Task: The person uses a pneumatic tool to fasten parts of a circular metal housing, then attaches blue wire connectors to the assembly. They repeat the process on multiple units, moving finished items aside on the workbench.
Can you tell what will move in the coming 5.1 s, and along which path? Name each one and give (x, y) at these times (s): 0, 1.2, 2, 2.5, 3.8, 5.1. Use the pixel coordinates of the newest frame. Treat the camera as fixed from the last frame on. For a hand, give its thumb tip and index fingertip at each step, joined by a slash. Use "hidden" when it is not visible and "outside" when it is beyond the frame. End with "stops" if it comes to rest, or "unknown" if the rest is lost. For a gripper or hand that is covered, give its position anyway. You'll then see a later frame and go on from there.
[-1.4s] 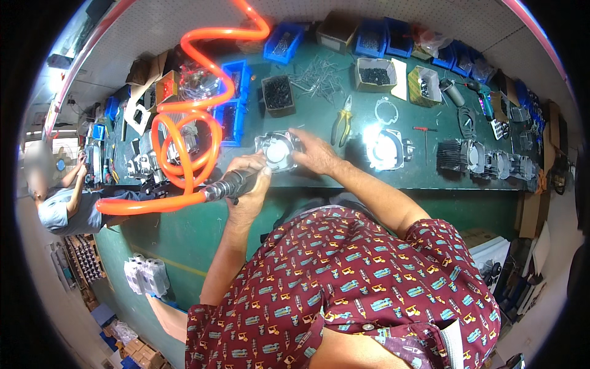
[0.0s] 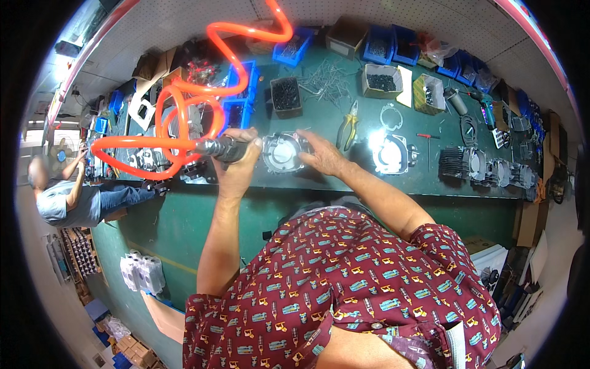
pneumatic screwdriver with orange coiled hose: (224, 149) (243, 176) (232, 156) (266, 46) (328, 55) hidden
left hand: (259, 142)/(249, 137) (279, 162)/(269, 154) (270, 145)/(263, 140) (289, 55)/(284, 50) (345, 76)/(337, 73) (494, 114)/(493, 111)
right hand: (300, 155)/(300, 130) (301, 153)/(300, 132) (287, 154)/(288, 131) (311, 144)/(317, 119) (410, 259)/(410, 256) (442, 265)/(441, 264)

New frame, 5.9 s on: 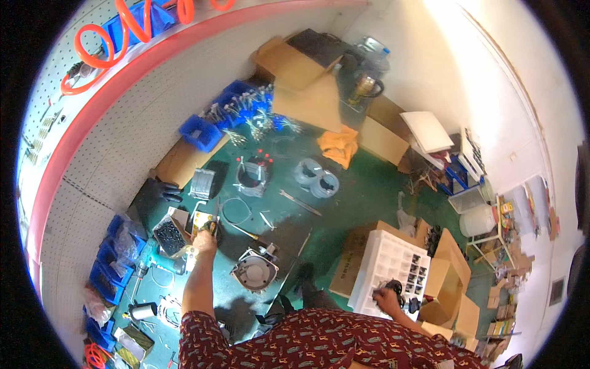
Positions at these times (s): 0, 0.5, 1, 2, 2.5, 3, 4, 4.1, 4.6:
scissors: (214, 223) (191, 239) (263, 243) (297, 213) (292, 216) (293, 221) hidden hidden hidden
bunch of blue wire connectors: (261, 121) (261, 121) (249, 119) (292, 173) (294, 172) (314, 166) (277, 182) stops
left hand: (216, 238)/(209, 235) (200, 259)/(192, 256) (277, 245)/(265, 240) (288, 227)/(280, 206) (285, 228)/(278, 220) (303, 232)/(294, 232) (290, 190)/(293, 192) (289, 190)/(293, 191) (293, 188)/(293, 187)
right hand: (373, 296)/(375, 297) (272, 147)/(275, 142) (250, 133)/(254, 131) (322, 210)/(314, 206) (323, 212)/(323, 212) (329, 192)/(322, 191) (301, 191)/(299, 197) (301, 190)/(300, 196) (302, 182)/(299, 188)

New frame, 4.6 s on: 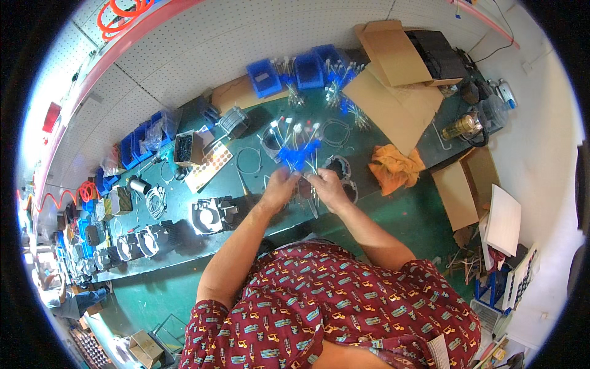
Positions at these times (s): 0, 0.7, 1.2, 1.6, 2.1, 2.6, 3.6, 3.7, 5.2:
bunch of blue wire connectors: (295, 156) (287, 154) (250, 155) (245, 160) (248, 177) (256, 193) (243, 193) stops
single wire with blue connector: hidden hidden hidden hidden hidden (171, 212) (195, 241) (200, 242) (202, 234)
left hand: (299, 173)/(303, 173) (291, 170)/(298, 167) (262, 163)/(265, 163) (256, 169)/(262, 166) (248, 186)/(259, 191) (180, 212)/(185, 204) (196, 237)/(197, 236) (202, 238)/(202, 237) (207, 224)/(207, 228)
right hand: (308, 174)/(304, 178) (304, 172)/(295, 172) (326, 146)/(323, 151) (330, 137)/(335, 130) (248, 174)/(244, 174) (242, 186)/(251, 185) (233, 200)/(243, 189) (234, 200)/(244, 185) (231, 201)/(239, 188)

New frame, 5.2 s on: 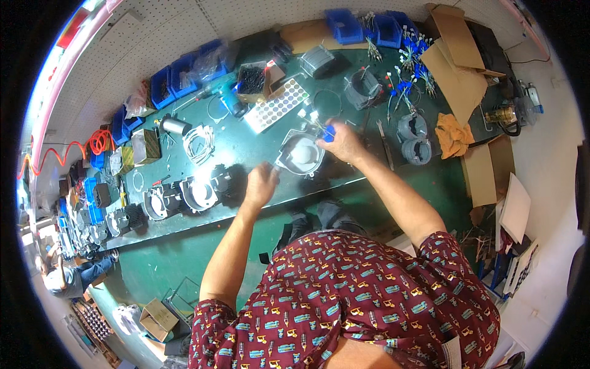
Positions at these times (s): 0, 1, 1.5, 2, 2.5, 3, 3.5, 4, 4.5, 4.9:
single wire with blue connector: (267, 181) (272, 205) (267, 195) (266, 198) (259, 193) (252, 188) (254, 192) (253, 197) (280, 197) (272, 187)

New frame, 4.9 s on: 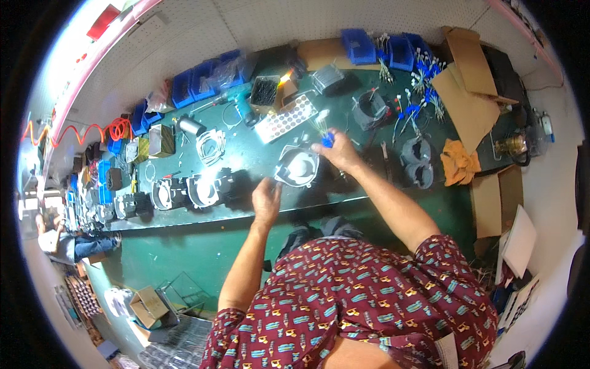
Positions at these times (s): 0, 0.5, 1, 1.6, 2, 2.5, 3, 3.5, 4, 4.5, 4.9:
circular metal housing: (206, 190) (206, 190) (206, 190) (206, 190) (206, 190) (206, 190) (212, 189) (224, 190) stops
bunch of blue wire connectors: (327, 140) (322, 147) (239, 173) (192, 194) (202, 183) (213, 182) (238, 181) (233, 167) stops
single wire with blue connector: (271, 196) (259, 216) stops
single wire with blue connector: hidden hidden hidden hidden (182, 193) (178, 204) (190, 211) (204, 218) (211, 214) (210, 221) (197, 227)
left hand: (276, 184)/(273, 184) (313, 177)/(312, 175) (244, 196)/(244, 190) (190, 189)/(193, 182) (167, 185)/(170, 187) (160, 207)/(166, 212) (193, 204)/(197, 201) (205, 218)/(210, 222) (211, 212)/(216, 215) (212, 206)/(217, 208) (210, 206)/(210, 208)
right hand: (314, 149)/(322, 139) (319, 136)/(313, 135) (228, 176)/(230, 168) (185, 203)/(191, 198) (192, 195)/(195, 189) (206, 198)/(209, 191) (221, 188)/(230, 180) (227, 173)/(231, 161) stops

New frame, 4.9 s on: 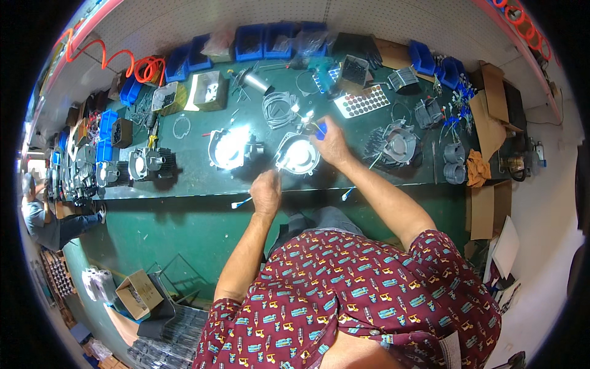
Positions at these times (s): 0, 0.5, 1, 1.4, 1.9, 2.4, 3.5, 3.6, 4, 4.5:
bunch of blue wire connectors: (321, 131) (319, 131) (317, 131) (318, 131) (318, 131) (318, 130) (319, 129) (318, 130) (313, 130) (344, 106)
single wire with blue connector: (254, 196) (250, 194) (277, 202) (275, 195) (279, 201) (282, 200) (293, 194) (265, 185) (273, 187) (267, 197)
left hand: (278, 172)/(275, 174) (279, 173)/(274, 174) (280, 172)/(280, 175) (281, 171)/(282, 177) (281, 172)/(282, 175) (280, 170)/(283, 173) (296, 202)/(298, 208) (269, 192)/(273, 197) (274, 196)/(276, 199) (251, 201)/(245, 191)
right hand: (310, 137)/(318, 124) (309, 136)/(317, 124) (309, 136)/(316, 124) (308, 136)/(316, 124) (309, 137)/(316, 124) (310, 136)/(317, 124) (309, 135)/(317, 123) (308, 135)/(315, 123) (306, 135)/(311, 123) (326, 108)/(339, 101)

